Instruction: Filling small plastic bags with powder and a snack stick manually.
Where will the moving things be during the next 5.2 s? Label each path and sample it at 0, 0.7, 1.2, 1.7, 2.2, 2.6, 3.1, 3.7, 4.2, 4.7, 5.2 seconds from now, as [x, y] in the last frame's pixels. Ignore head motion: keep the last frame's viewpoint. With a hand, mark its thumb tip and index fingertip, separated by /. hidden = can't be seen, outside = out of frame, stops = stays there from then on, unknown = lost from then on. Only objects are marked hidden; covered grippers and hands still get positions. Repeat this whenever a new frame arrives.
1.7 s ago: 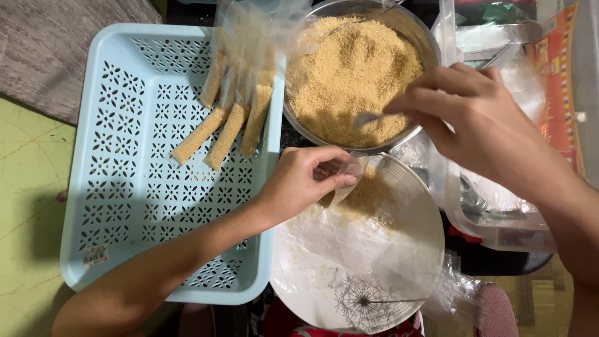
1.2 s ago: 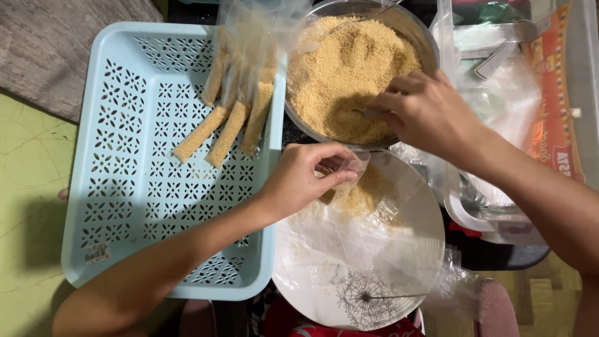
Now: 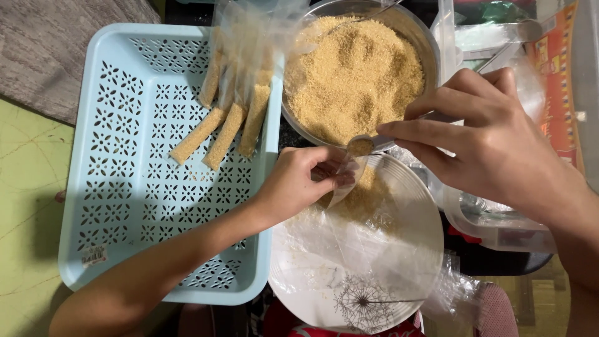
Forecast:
small gray measuring spoon: [382, 141] [375, 148] [369, 95] [374, 113] [382, 137] [380, 140] [375, 147] [373, 100] [369, 115] [385, 128] [380, 141]
left hand: [352, 184]/[354, 162] [354, 186]/[353, 166] [353, 184]/[356, 167] [354, 180]/[352, 165] [354, 184]/[349, 174] [351, 182]/[356, 163] [353, 183]/[354, 166] [353, 187]/[355, 166] [354, 181]/[353, 164] [353, 186]/[353, 162] [348, 183]/[337, 179]
right hand: [396, 140]/[383, 130] [394, 136]/[380, 140] [391, 104]/[373, 88] [375, 125]/[371, 109] [395, 142]/[378, 128] [396, 142]/[379, 129] [397, 140]/[379, 139] [391, 99]/[372, 90] [366, 126]/[360, 113] [394, 134]/[378, 121] [394, 138]/[379, 131]

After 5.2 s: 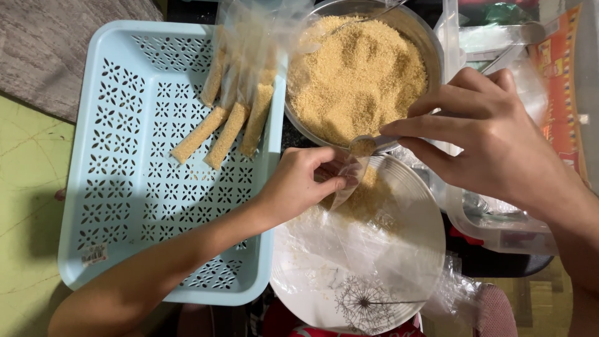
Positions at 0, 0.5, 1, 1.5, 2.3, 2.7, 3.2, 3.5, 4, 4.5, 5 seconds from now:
small gray measuring spoon: [385, 141] [381, 148] [390, 93] [359, 117] [391, 138] [391, 135] [390, 138] [387, 138] [382, 147] [372, 160] [376, 142]
left hand: [351, 184]/[340, 179] [352, 183]/[357, 164] [356, 186]/[359, 167] [357, 183]/[357, 165] [356, 183]/[319, 183] [355, 184]/[357, 169] [355, 182]/[340, 178] [355, 183]/[351, 171] [349, 181]/[348, 170] [348, 181]/[358, 159] [350, 191]/[361, 176]
right hand: [399, 139]/[384, 131] [396, 138]/[383, 138] [406, 92]/[392, 86] [365, 122]/[364, 117] [395, 144]/[388, 131] [398, 135]/[391, 125] [399, 140]/[391, 130] [397, 137]/[392, 126] [391, 140]/[386, 135] [380, 169]/[371, 151] [379, 146]/[374, 142]

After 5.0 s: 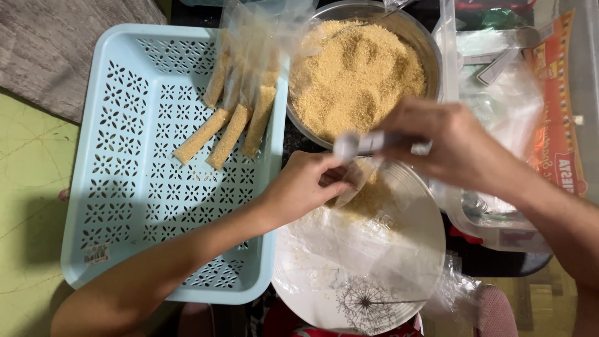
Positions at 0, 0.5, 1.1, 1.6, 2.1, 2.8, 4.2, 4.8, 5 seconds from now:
small gray measuring spoon: [376, 141] [364, 117] [394, 113] [396, 134] [392, 137] [384, 145] [395, 118] [391, 135] [390, 137]
left hand: [350, 190]/[362, 176] [356, 188]/[356, 174] [355, 183]/[356, 168] [350, 181]/[357, 164] [352, 179]/[357, 161] [351, 181]/[356, 166] stops
right hand: [379, 146]/[374, 141] [369, 124]/[365, 119] [397, 124]/[382, 100] [412, 137]/[395, 125] [411, 138]/[399, 126] [406, 131]/[393, 136] [398, 126]/[389, 112] [405, 134]/[396, 126] [405, 135]/[399, 126]

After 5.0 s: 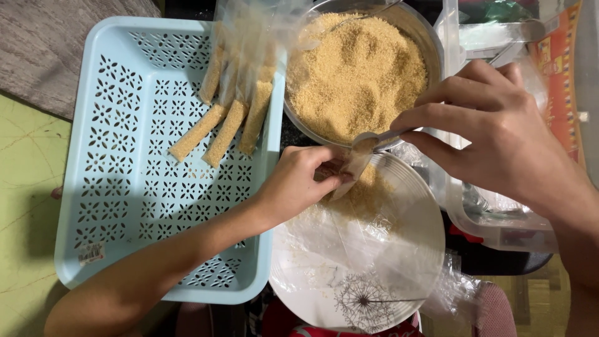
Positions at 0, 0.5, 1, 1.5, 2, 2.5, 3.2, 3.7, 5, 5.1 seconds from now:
small gray measuring spoon: [389, 136] [387, 123] [367, 93] [376, 106] [396, 132] [389, 136] [387, 117] [363, 123] [388, 139] [387, 140]
left hand: [344, 180]/[353, 164] [347, 182]/[355, 165] [352, 186]/[355, 171] [355, 182]/[352, 168] [349, 182]/[345, 176] [348, 181]/[351, 166] [353, 191]/[361, 168] [353, 190]/[358, 177] [353, 181]/[348, 169] [352, 182]/[345, 172]
right hand: [406, 133]/[399, 124] [411, 112]/[407, 115] [385, 94]/[366, 84] [382, 115]/[377, 98] [407, 139]/[395, 123] [404, 139]/[396, 123] [405, 115]/[400, 111] [368, 129]/[366, 120] [403, 140]/[393, 128] [401, 140]/[392, 130]

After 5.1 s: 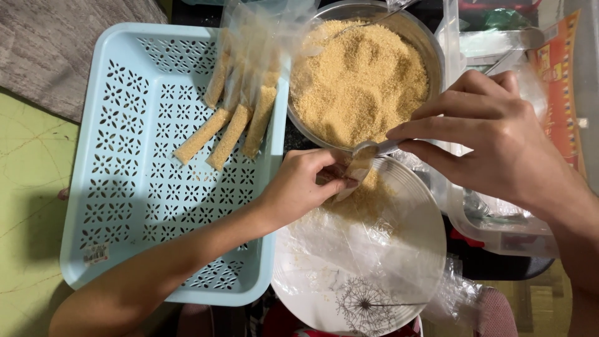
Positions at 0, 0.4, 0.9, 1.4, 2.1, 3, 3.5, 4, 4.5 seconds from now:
small gray measuring spoon: [388, 145] [383, 152] [395, 115] [381, 105] stops
narrow clear plastic bag of yellow powder: [356, 173] [355, 177] [353, 175] [353, 180] [371, 156] [381, 148] [385, 147] [387, 148] [450, 115]
left hand: [354, 185]/[347, 176] [356, 187]/[357, 168] [355, 188]/[355, 174] [349, 183]/[359, 169] [358, 199]/[362, 180] [359, 198]/[366, 180] [358, 202]/[364, 184] [360, 203]/[365, 187] [328, 194]/[361, 194]
right hand: [403, 145]/[393, 135] [397, 151]/[391, 147] [408, 121]/[391, 106] [368, 175]/[366, 162] [396, 145]/[402, 134] [415, 113]/[412, 109] [415, 113]/[417, 117] [397, 134]/[392, 131] [531, 57]/[502, 66]

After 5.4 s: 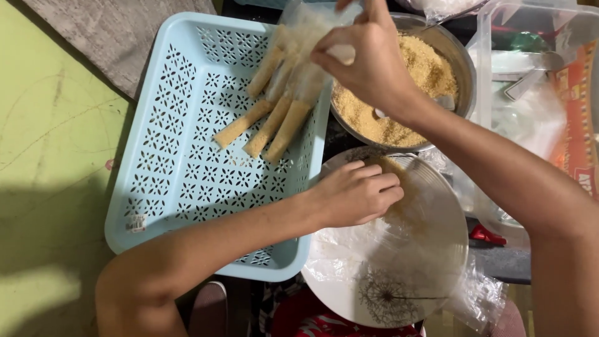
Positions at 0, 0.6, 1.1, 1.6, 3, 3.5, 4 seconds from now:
narrow clear plastic bag of yellow powder: [296, 112] [296, 102] [295, 93] stops
narrow clear plastic bag of yellow powder: [271, 124] [273, 112] [276, 101] stops
empty clear plastic bag: hidden hidden hidden hidden [367, 230] [372, 221] [376, 179]
left hand: [384, 199]/[394, 194] [382, 198]/[391, 194] [383, 196]/[387, 194] [386, 195]/[388, 193] [383, 167]/[398, 155] [393, 165]/[404, 157] [379, 125]/[382, 107]

